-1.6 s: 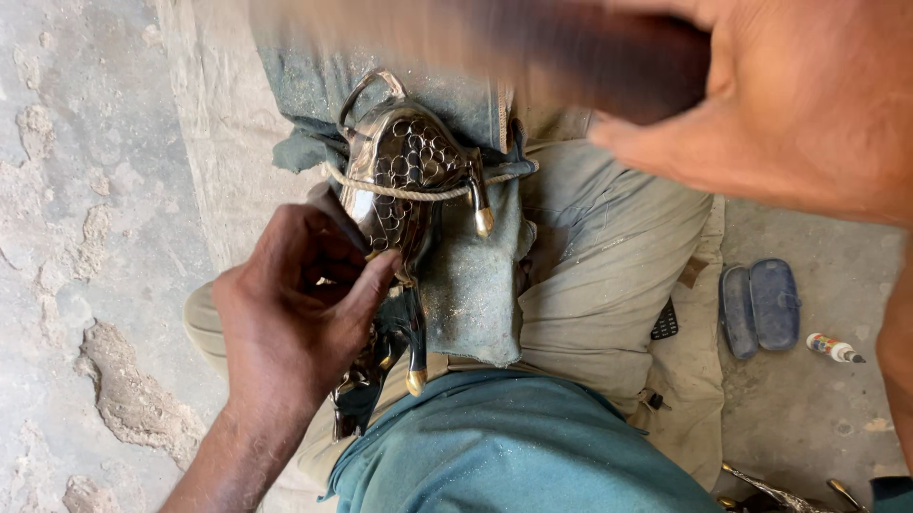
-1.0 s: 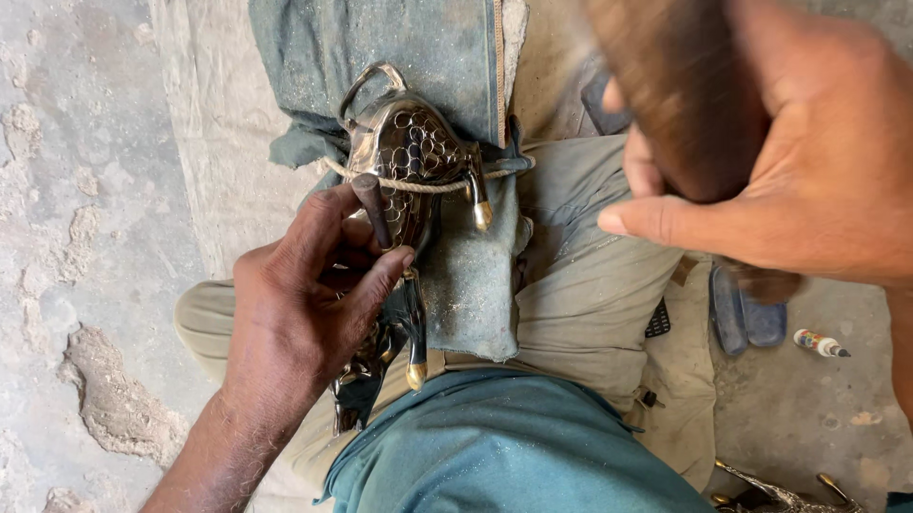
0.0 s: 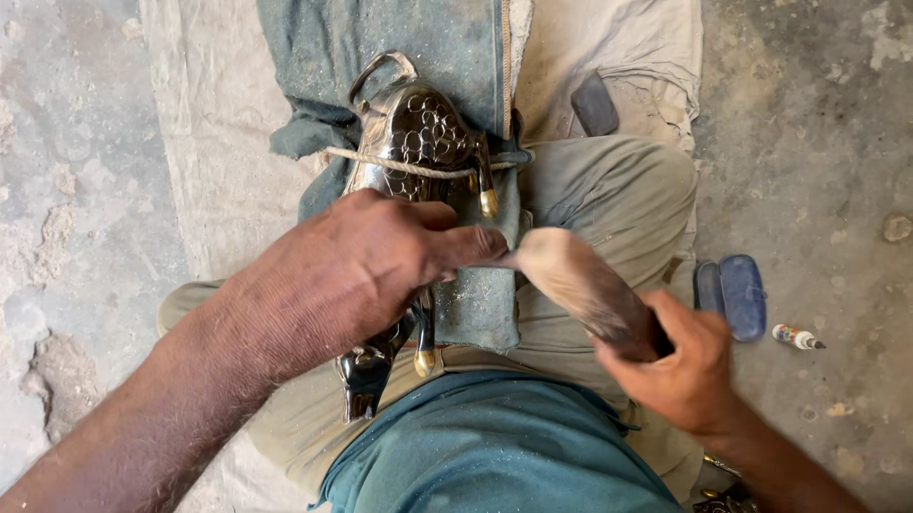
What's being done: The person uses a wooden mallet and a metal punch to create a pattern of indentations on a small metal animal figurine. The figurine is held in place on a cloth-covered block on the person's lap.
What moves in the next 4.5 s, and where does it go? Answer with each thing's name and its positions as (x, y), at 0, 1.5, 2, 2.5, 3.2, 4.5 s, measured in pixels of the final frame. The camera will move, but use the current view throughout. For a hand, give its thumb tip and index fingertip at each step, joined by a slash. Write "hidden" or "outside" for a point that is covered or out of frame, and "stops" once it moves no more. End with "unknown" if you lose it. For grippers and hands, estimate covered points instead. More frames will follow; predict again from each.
wooden stick mallet: (596, 294) (635, 122) (485, 193) (665, 191) (582, 289) (635, 223)
metal punch: (482, 261) (378, 223) (413, 240) (438, 242) (490, 260) (422, 195)
left hand: (434, 251)/(502, 240) (413, 259)/(370, 246) (425, 274)/(405, 237) (439, 279)/(444, 226) (444, 262)/(475, 248) (425, 249)/(426, 191)
right hand: (601, 335)/(627, 318) (637, 259)/(662, 159) (608, 263)/(622, 208) (661, 314)/(680, 263) (576, 351)/(602, 331) (621, 317)/(651, 253)

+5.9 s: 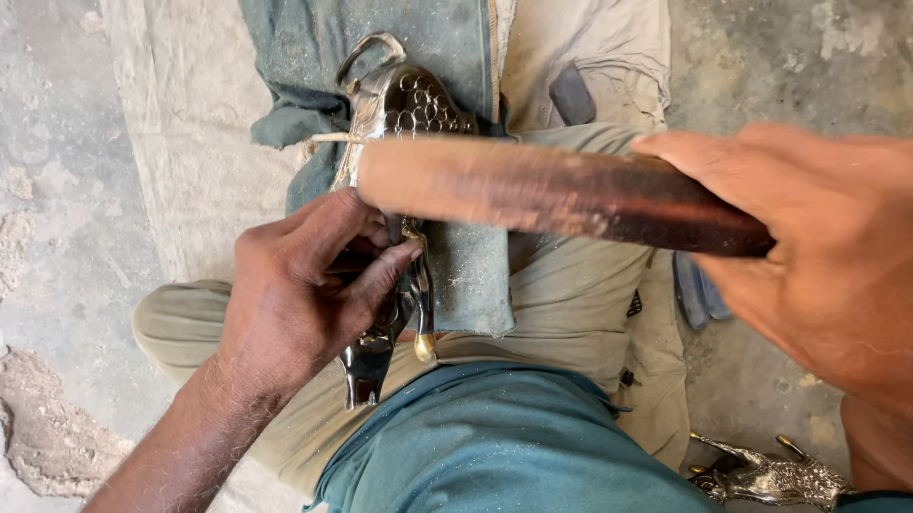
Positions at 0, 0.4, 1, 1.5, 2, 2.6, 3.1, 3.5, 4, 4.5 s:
wooden stick mallet: (571, 194) (735, 112) (554, 264) (551, 278) (676, 211) (675, 194) (669, 140) (558, 143) (782, 82) (614, 138)
metal punch: (394, 228) (399, 223) (460, 250) (482, 270) (439, 197) (454, 222) (428, 217) (383, 235) (362, 226) (184, 348)
left hand: (413, 258)/(381, 231) (416, 263)/(396, 227) (435, 262)/(479, 234) (423, 243)/(458, 251) (430, 247)/(440, 191) (420, 245)/(458, 202) (420, 257)/(425, 210) (396, 269)/(382, 234) (396, 262)/(359, 254) (286, 310)/(216, 296)
right hand: (650, 215)/(649, 136) (632, 234)/(669, 173) (565, 317)/(588, 293) (530, 310)/(549, 306) (583, 291)/(620, 242) (573, 280)/(598, 229) (593, 234)/(618, 178) (622, 213)/(635, 155) (609, 165)/(599, 92) (562, 203)/(577, 160)

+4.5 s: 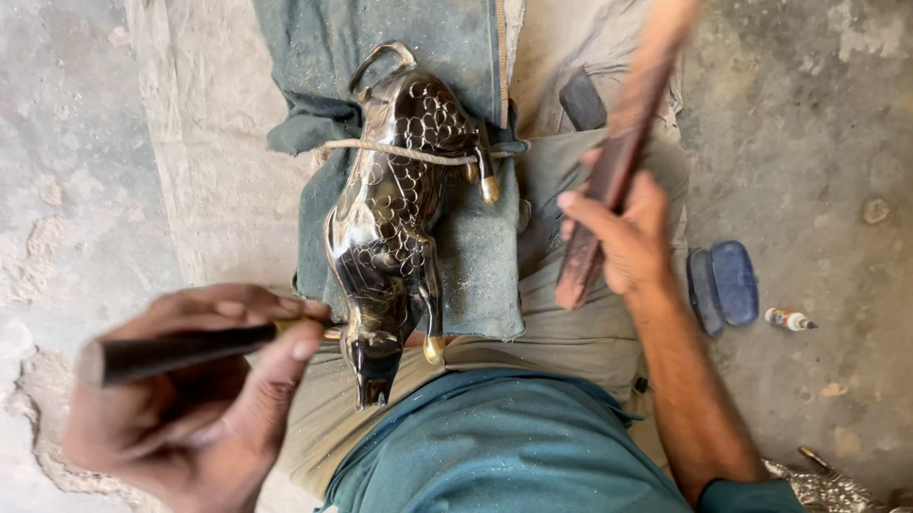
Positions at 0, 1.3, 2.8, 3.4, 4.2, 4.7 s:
wooden stick mallet: (625, 143) (640, 204) (479, 135) (683, 131) (740, 193) (679, 301)
metal punch: (200, 348) (440, 246) (372, 245) (420, 235) (469, 241) (482, 266)
left hand: (299, 312)/(232, 297) (432, 279)/(445, 225) (410, 268)/(380, 241) (431, 275)/(420, 230) (456, 278)/(468, 240) (447, 256)/(494, 250)
right hand: (572, 208)/(588, 165) (636, 293)/(666, 199) (628, 238)/(610, 113) (631, 236)/(653, 138) (618, 304)/(647, 288) (584, 342)/(607, 334)

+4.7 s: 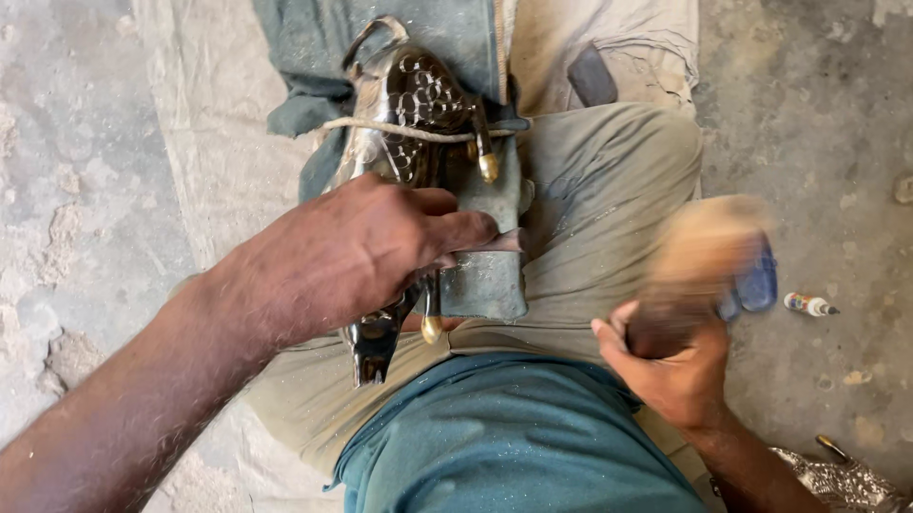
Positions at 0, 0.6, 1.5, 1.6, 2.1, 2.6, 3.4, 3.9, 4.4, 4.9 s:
wooden stick mallet: (692, 282) (624, 320) (697, 171) (792, 179) (754, 256) (759, 208) (758, 252) (685, 208) (831, 139) (699, 155)
metal punch: (482, 244) (497, 282) (455, 204) (456, 205) (498, 256) (485, 233) (487, 236) (373, 217) (403, 226) (361, 202)
left hand: (446, 233)/(495, 227) (450, 254)/(515, 273) (446, 251)/(455, 190) (447, 251)/(456, 189) (437, 255)/(510, 242) (437, 247)/(487, 217) (446, 263)/(491, 220) (403, 253)/(382, 223) (412, 268)/(390, 242) (392, 240)/(381, 191)
right hand: (592, 325)/(616, 317) (579, 310)/(606, 317) (633, 251)/(674, 217) (641, 242)/(692, 201) (600, 283)/(631, 273) (617, 263)/(644, 243) (621, 275)/(650, 246) (604, 282)/(632, 236) (668, 207)/(709, 146) (644, 231)/(666, 177)

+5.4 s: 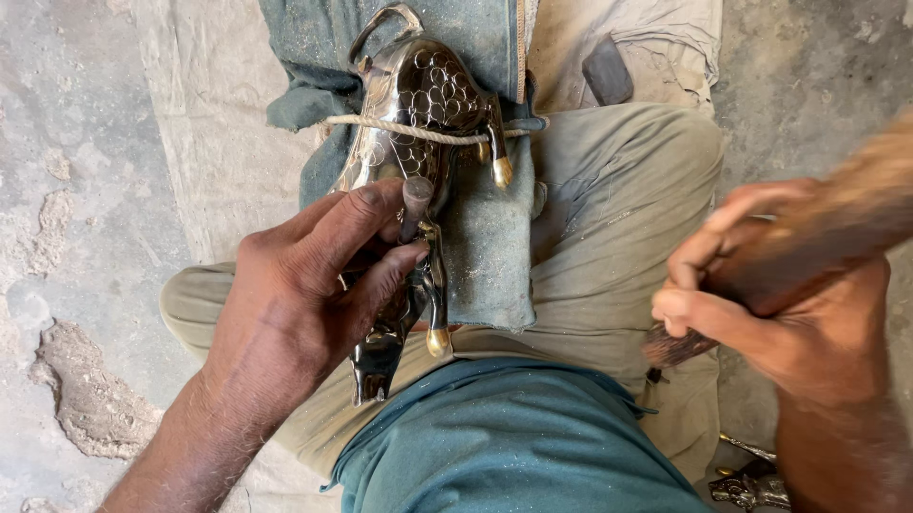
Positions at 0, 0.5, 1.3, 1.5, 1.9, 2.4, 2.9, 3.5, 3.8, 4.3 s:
wooden stick mallet: (820, 242) (688, 202) (593, 285) (735, 236) (631, 235) (586, 254) (553, 147) (439, 56) (440, 184) (391, 122)
metal punch: (414, 208) (473, 229) (488, 262) (476, 221) (481, 220) (466, 238) (406, 198) (348, 230) (351, 251) (339, 247)
left hand: (416, 262)/(404, 193) (422, 269)/(457, 215) (441, 249)/(494, 228) (425, 255)/(476, 201) (407, 240)/(487, 202) (425, 254)/(469, 211) (412, 252)/(401, 179) (385, 257)/(354, 244) (382, 260)/(357, 242) (383, 261)/(362, 239)
right hand: (682, 288)/(717, 226) (604, 300)/(636, 281) (571, 318)/(589, 312) (605, 311)/(633, 284) (589, 299)/(625, 255) (606, 294)/(633, 243) (632, 218)/(626, 106) (641, 143)/(577, 55) (641, 223)/(554, 57) (653, 232)/(594, 70)

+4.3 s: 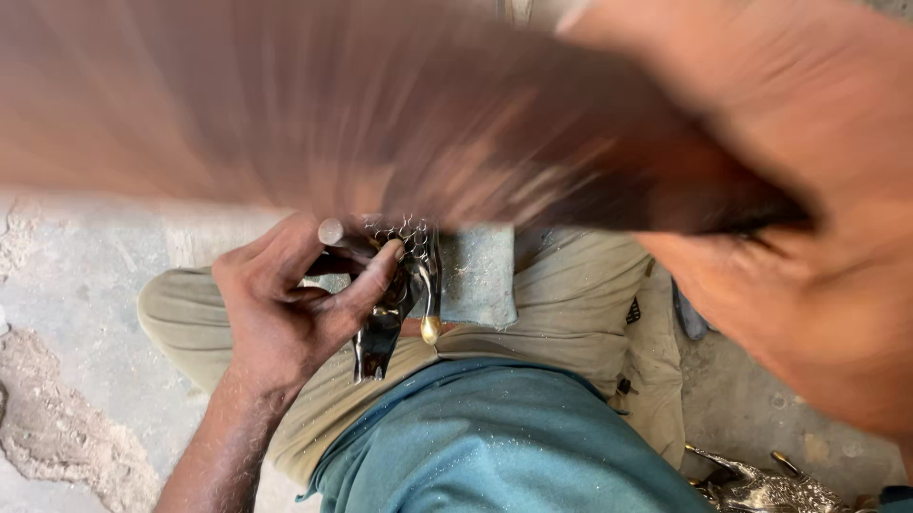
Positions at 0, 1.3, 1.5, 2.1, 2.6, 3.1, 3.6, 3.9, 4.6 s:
wooden stick mallet: (414, 121) (687, 167) (671, 154) (746, 149) (786, 197) (545, 221) (516, 223) (528, 223) (668, 224)
metal punch: (344, 239) (439, 216) (414, 224) (391, 225) (438, 222) (214, 236) (167, 290) (275, 211) (418, 201)
left hand: (383, 254)/(365, 233) (434, 258)/(440, 214) (418, 258)/(410, 224) (410, 255)/(389, 228) (434, 262)/(437, 221) (245, 255)/(222, 247) (224, 298)/(198, 279) (320, 252)/(305, 227) (400, 251)/(420, 190)
right hand: (614, 215)/(570, 87) (610, 273)/(613, 201) (615, 253)/(624, 152) (636, 263)/(665, 182) (642, 249)/(662, 227) (522, 248)/(535, 200) (505, 246)/(519, 199) (512, 254)/(526, 209) (576, 308)/(596, 256)

